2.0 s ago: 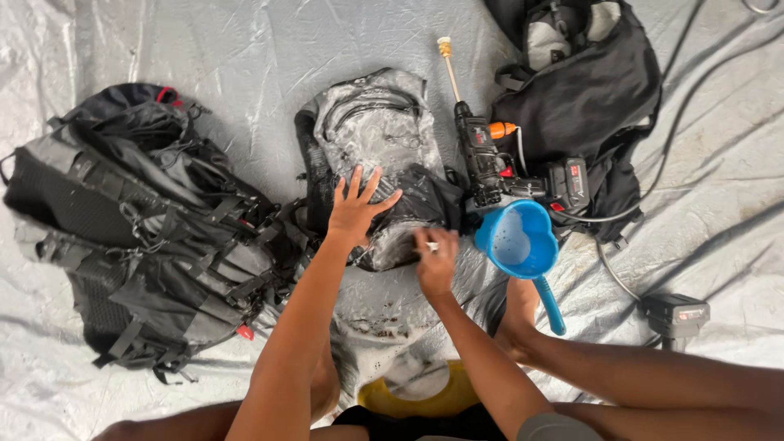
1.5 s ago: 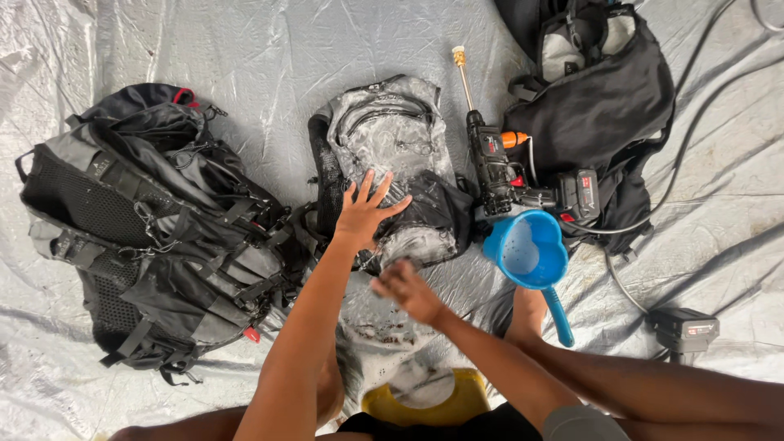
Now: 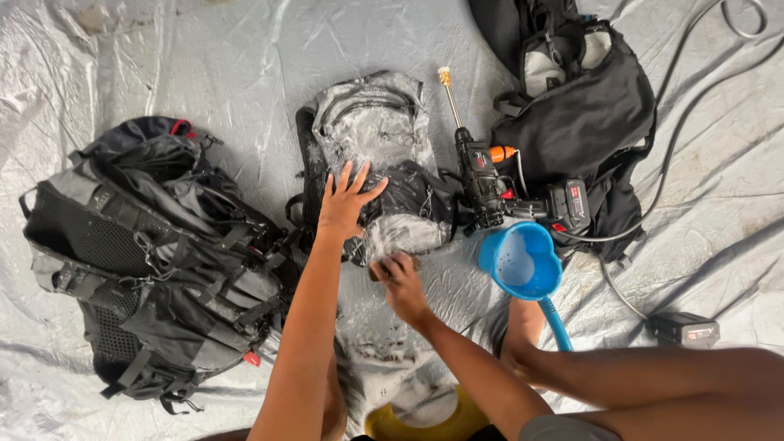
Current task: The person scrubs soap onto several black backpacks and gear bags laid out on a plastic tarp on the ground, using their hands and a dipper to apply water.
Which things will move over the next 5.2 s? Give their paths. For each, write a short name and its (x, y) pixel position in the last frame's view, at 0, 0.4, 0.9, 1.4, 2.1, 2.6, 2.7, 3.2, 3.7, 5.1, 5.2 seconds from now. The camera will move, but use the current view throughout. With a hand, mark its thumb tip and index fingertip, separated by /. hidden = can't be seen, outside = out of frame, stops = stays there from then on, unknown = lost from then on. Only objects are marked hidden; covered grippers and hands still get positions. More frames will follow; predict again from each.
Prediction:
small black and grey backpack: (377, 169) (372, 171) (373, 165) (371, 165) (372, 193) (365, 183) (364, 183) (368, 174) (394, 175) (376, 206) (376, 207)
small scrub brush: (392, 267) (433, 236) (382, 260) (415, 206) (407, 228) (402, 221) (399, 220) (416, 209) (431, 198) hidden hidden
left hand: (361, 236)/(392, 182) (362, 237)/(393, 180) (359, 234)/(393, 178) (363, 234)/(393, 177) (360, 194)/(338, 188) (343, 183)/(319, 179) (343, 178)/(322, 180) (476, 209)/(456, 154) (350, 192)/(334, 192) (386, 226)/(350, 200) (369, 228)/(356, 204)
right hand: (388, 256)/(383, 262) (412, 237)/(415, 222) (375, 257)/(372, 253) (399, 211)/(401, 189) (384, 245)/(404, 209) (380, 236)/(394, 206) (376, 230)/(392, 200) (426, 181)/(438, 176) (417, 218)/(448, 175) (394, 232)/(410, 211) (397, 234)/(410, 213)

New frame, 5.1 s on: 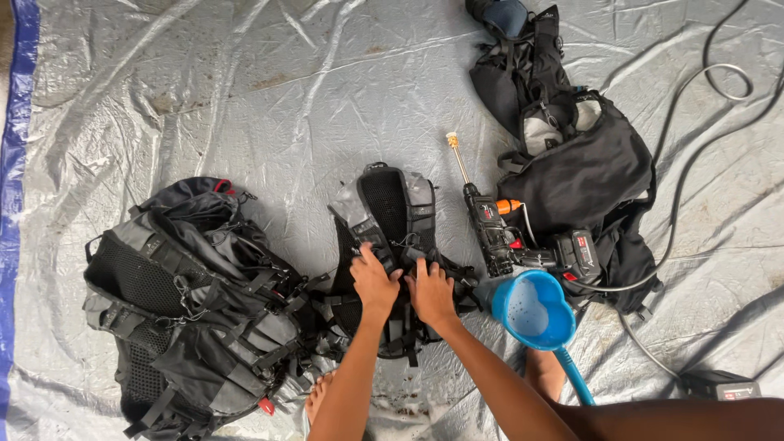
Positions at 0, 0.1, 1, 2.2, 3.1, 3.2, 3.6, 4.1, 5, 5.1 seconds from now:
small black and grey backpack: (390, 257) (390, 258) (398, 261) (400, 269) (396, 271) stops
small scrub brush: hidden hidden (523, 301) (406, 230) (408, 231) (404, 230) (405, 213) (414, 176) (409, 199) (404, 203)
left hand: (399, 276)/(366, 251) (383, 278)/(372, 254) (405, 188)/(403, 202) (411, 252)/(402, 205) (407, 258)/(392, 199) (404, 257)/(390, 200) (402, 259)/(390, 208) (412, 258)/(390, 209) (405, 263)/(389, 210) (403, 263)/(389, 209)
right hand: (406, 282)/(422, 262) (409, 283)/(421, 264) (526, 320)/(515, 302) (406, 244)/(392, 228) (405, 262)/(391, 211) (404, 262)/(384, 220) (387, 260)/(384, 254) (401, 189)/(417, 175) (397, 211)/(400, 178) (389, 208)/(397, 184)

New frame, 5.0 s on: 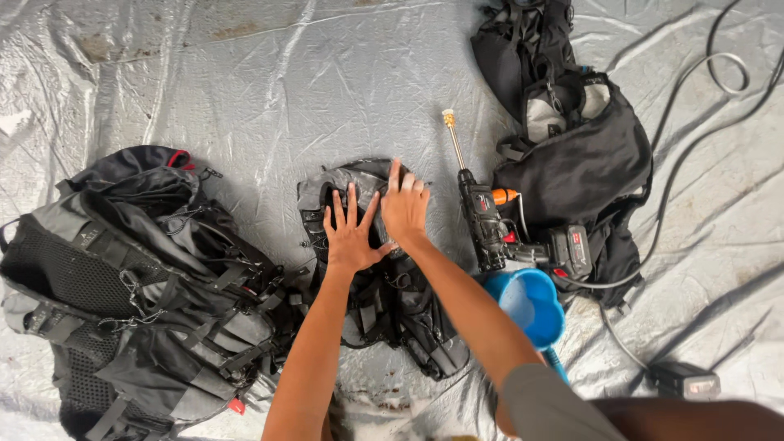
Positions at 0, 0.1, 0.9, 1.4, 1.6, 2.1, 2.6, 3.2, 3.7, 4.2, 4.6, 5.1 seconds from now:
small scrub brush: (404, 187) (398, 192) (407, 191) (411, 197) (395, 246) (390, 220) (374, 195) (352, 187) (373, 183) (399, 192) stops
left hand: (395, 256)/(381, 198) (393, 256)/(380, 197) (395, 259)/(369, 197) (390, 259)/(368, 195) (383, 257)/(367, 195) (383, 257)/(364, 196) (386, 251)/(361, 208) (386, 250)/(366, 210) (390, 264)/(368, 213) (388, 262)/(365, 207) stops
right hand: (390, 200)/(396, 164) (382, 197)/(392, 170) (390, 204)/(402, 166) (394, 208)/(408, 175) (382, 252)/(383, 217) (371, 227)/(366, 193) (354, 204)/(348, 173) (331, 186)/(329, 152) (356, 191)/(356, 157) (382, 196)/(388, 166) (393, 208)/(395, 179) (389, 199)/(396, 168)

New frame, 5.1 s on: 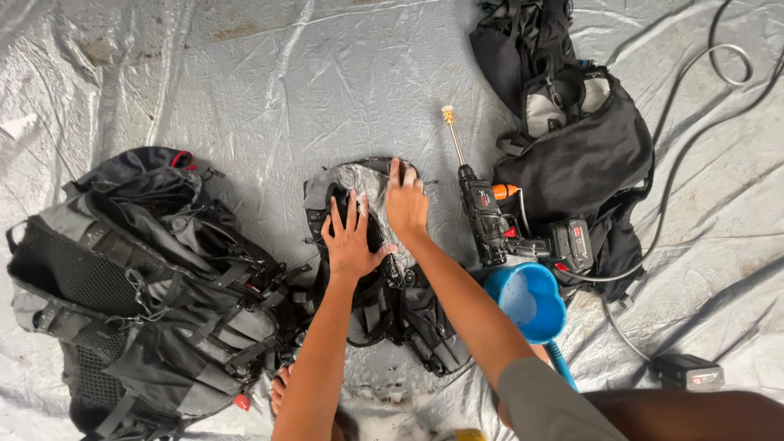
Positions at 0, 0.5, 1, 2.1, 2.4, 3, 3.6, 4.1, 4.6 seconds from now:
small scrub brush: (404, 183) (407, 180) (414, 180) (402, 246) (407, 188) (397, 222) (376, 203) (402, 239) (409, 253)
right hand: (389, 191)/(395, 161) (389, 198)/(399, 162) (399, 190)/(408, 158) (390, 246)/(392, 219) (392, 198)/(402, 167) (378, 223)/(375, 195) (361, 209)/(346, 182) (384, 240)/(378, 211) (396, 249)/(395, 225)

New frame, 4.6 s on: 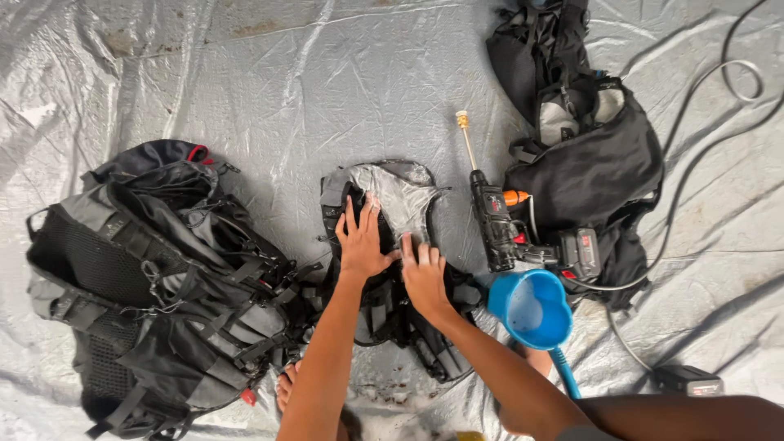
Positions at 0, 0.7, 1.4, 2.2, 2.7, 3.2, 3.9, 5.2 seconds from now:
small black and grey backpack: (391, 268) (392, 268) (393, 268) (390, 266) (395, 269) (398, 272) (398, 275) (404, 278)
small scrub brush: (419, 257) (427, 187) (431, 260) (417, 228) (425, 275) (428, 278) (428, 200) (457, 240)
left hand: (401, 260)/(379, 210) (413, 264)/(381, 206) (417, 265)/(381, 208) (400, 264)/(382, 204) (403, 262)/(383, 208) (411, 262)/(384, 209) (394, 237)/(397, 229) (386, 276)/(384, 252)
right hand: (406, 253)/(406, 229) (413, 192)/(420, 166) (421, 257)/(432, 230) (408, 228)/(411, 207) (409, 274)/(406, 250) (414, 276)/(418, 250) (401, 222)/(430, 184) (446, 269)/(457, 241)

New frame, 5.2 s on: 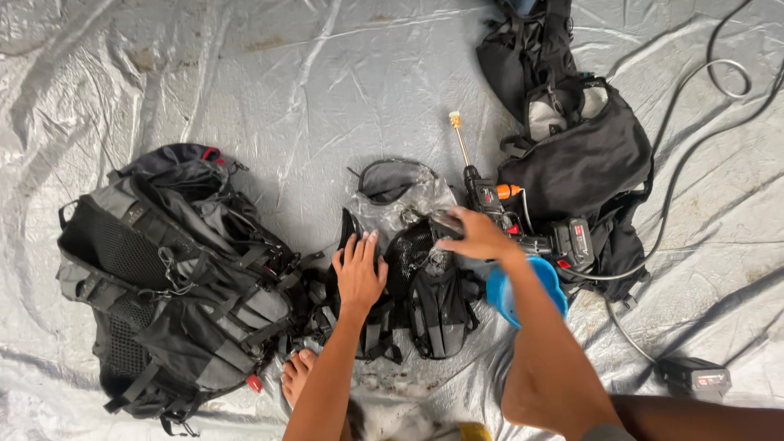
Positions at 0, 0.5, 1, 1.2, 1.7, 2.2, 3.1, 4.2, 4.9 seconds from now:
small black and grey backpack: (398, 263) (407, 260) (398, 260) (392, 258) (389, 257) stops
small scrub brush: (447, 225) (513, 300) (488, 270) (478, 258) (455, 230) (373, 209) (339, 235) (361, 194) (361, 208)
blue plastic water dipper: (527, 292) (519, 293) (479, 269) (469, 252) (468, 240) stops
left hand: (382, 262)/(379, 239) (385, 259)/(379, 237) (396, 268)/(370, 243) (391, 262)/(363, 241) (387, 264)/(361, 240) (369, 264)/(358, 248) (374, 264)/(366, 256) (352, 249)/(347, 217) (364, 279)/(345, 225)
right hand: (437, 252)/(449, 228) (502, 298)/(507, 289) (452, 275)/(456, 263) (445, 252)/(454, 242) (454, 248)/(457, 246) (373, 230)/(360, 202) (317, 211)/(306, 191) (362, 211)/(349, 194) (357, 237)/(335, 230)

